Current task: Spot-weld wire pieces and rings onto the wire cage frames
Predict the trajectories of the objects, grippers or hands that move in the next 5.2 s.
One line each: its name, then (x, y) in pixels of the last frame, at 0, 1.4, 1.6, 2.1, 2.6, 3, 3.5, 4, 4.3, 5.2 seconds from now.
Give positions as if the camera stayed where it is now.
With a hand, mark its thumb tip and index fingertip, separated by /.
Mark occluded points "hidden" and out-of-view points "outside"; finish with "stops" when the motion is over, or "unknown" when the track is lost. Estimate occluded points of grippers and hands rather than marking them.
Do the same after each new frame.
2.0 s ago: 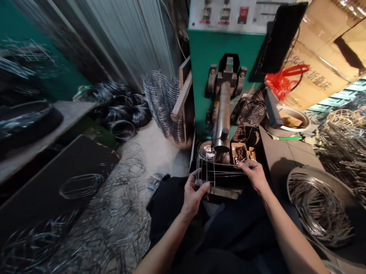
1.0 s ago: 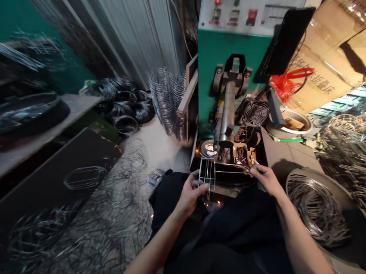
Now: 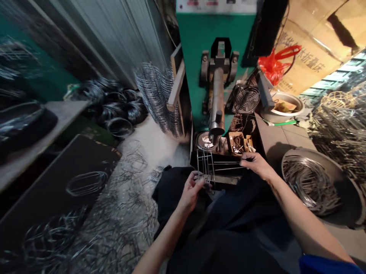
wire cage frame: (213, 167) (212, 155) (213, 156) (211, 154) (213, 151) (216, 159) (220, 207) (220, 204) (222, 202) (220, 198)
left hand: (204, 179)/(202, 176) (205, 159)/(201, 151) (204, 159)/(201, 152) (203, 155)/(200, 148) (205, 149)/(202, 143) (204, 166)/(206, 163) (206, 175)/(208, 170) (205, 168)/(208, 164) (205, 159)/(208, 157) (201, 152)/(206, 151)
right hand: (239, 162)/(245, 165) (232, 143)/(242, 147) (236, 144)/(242, 149) (229, 147)/(235, 153) (229, 142)/(234, 147) (246, 152)/(247, 144) (224, 173)/(223, 170) (228, 167)/(225, 160) (230, 159)/(227, 152) (228, 151)/(225, 147)

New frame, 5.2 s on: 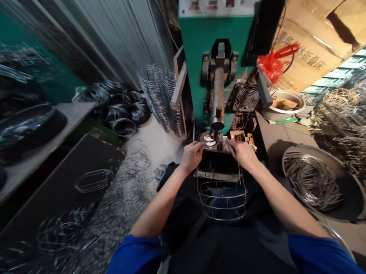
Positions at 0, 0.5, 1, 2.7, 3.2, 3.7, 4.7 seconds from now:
wire cage frame: (221, 190) (221, 189) (222, 190) (218, 172) (205, 166) (203, 162) (201, 156)
left hand: (203, 147)/(207, 146) (204, 146)/(208, 147) (203, 147)/(207, 147) (216, 190)/(203, 186) (207, 186)/(195, 184) (205, 181)/(194, 180) (203, 175)/(192, 176)
right hand: (229, 147)/(225, 143) (228, 146)/(225, 142) (229, 146)/(224, 141) (308, 242)/(315, 244) (319, 246)/(321, 250) (317, 247)/(317, 246) (221, 155)/(214, 153)

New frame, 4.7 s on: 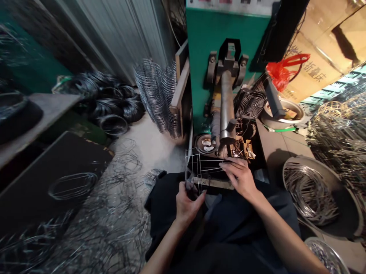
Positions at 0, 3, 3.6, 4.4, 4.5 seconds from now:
wire cage frame: (202, 169) (216, 208) (215, 209) (206, 171) (205, 168)
left hand: (203, 191)/(191, 192) (212, 230)/(209, 219) (203, 210)/(200, 200) (193, 170)/(192, 168) (191, 166)/(190, 164)
right hand: (226, 169)/(219, 166) (314, 254)/(326, 268) (244, 208)/(237, 206) (228, 173)/(222, 171) (227, 169)/(221, 168)

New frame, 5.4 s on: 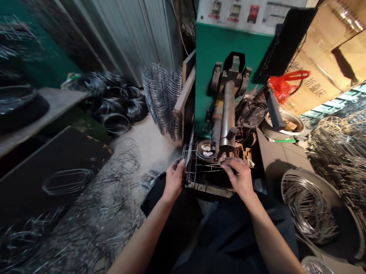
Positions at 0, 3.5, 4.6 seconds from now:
wire cage frame: (201, 166) (203, 185) (208, 179)
curved wire piece: hidden (348, 210) (225, 182)
left hand: (186, 159)/(186, 159) (201, 196)/(194, 185) (200, 187)/(194, 174)
right hand: (222, 164)/(221, 166) outside/(353, 198) (240, 184)/(250, 195)

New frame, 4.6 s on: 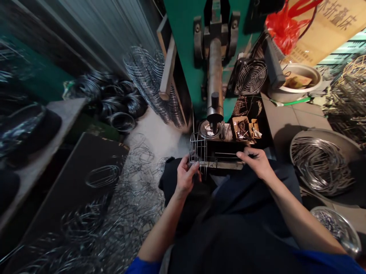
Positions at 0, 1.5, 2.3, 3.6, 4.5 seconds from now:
wire cage frame: (207, 154) (212, 145) (214, 138) (215, 135) (217, 142)
curved wire piece: (224, 154) (220, 139) (222, 137) (230, 135) (235, 143)
left hand: (199, 162)/(194, 152) (205, 146)/(199, 139) (207, 141)/(202, 135) (214, 139)/(205, 132) (220, 145)/(208, 138)
right hand: (237, 153)/(251, 162) (231, 137)/(244, 144) (232, 132)/(245, 140) (283, 137)/(285, 135) (309, 170)/(311, 168)

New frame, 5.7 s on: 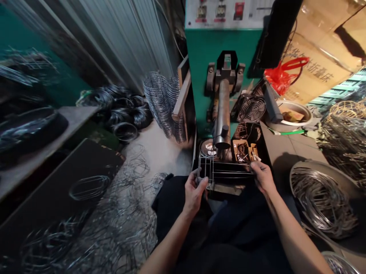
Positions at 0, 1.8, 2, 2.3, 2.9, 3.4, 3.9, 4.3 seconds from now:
wire cage frame: (217, 172) (221, 164) (222, 167) (219, 206) (213, 184) (217, 167) (219, 167) (221, 164)
curved wire piece: (230, 172) (230, 166) (232, 169) (239, 238) (227, 183) (230, 171) (231, 170) (231, 168)
curved wire piece: (230, 164) (230, 160) (231, 163) (232, 178) (228, 176) (229, 162) (230, 160) (231, 159)
left hand: (208, 178)/(202, 170) (211, 171)/(205, 164) (212, 174)/(205, 166) (189, 208)/(199, 186) (206, 198)/(201, 182) (209, 179)/(202, 164) (212, 174)/(204, 161) (213, 172)/(206, 160)
right hand: (251, 163)/(256, 173) (250, 156)/(254, 166) (253, 158)/(255, 167) (247, 185)/(249, 192) (246, 178)/(252, 185) (243, 159)/(252, 166) unknown

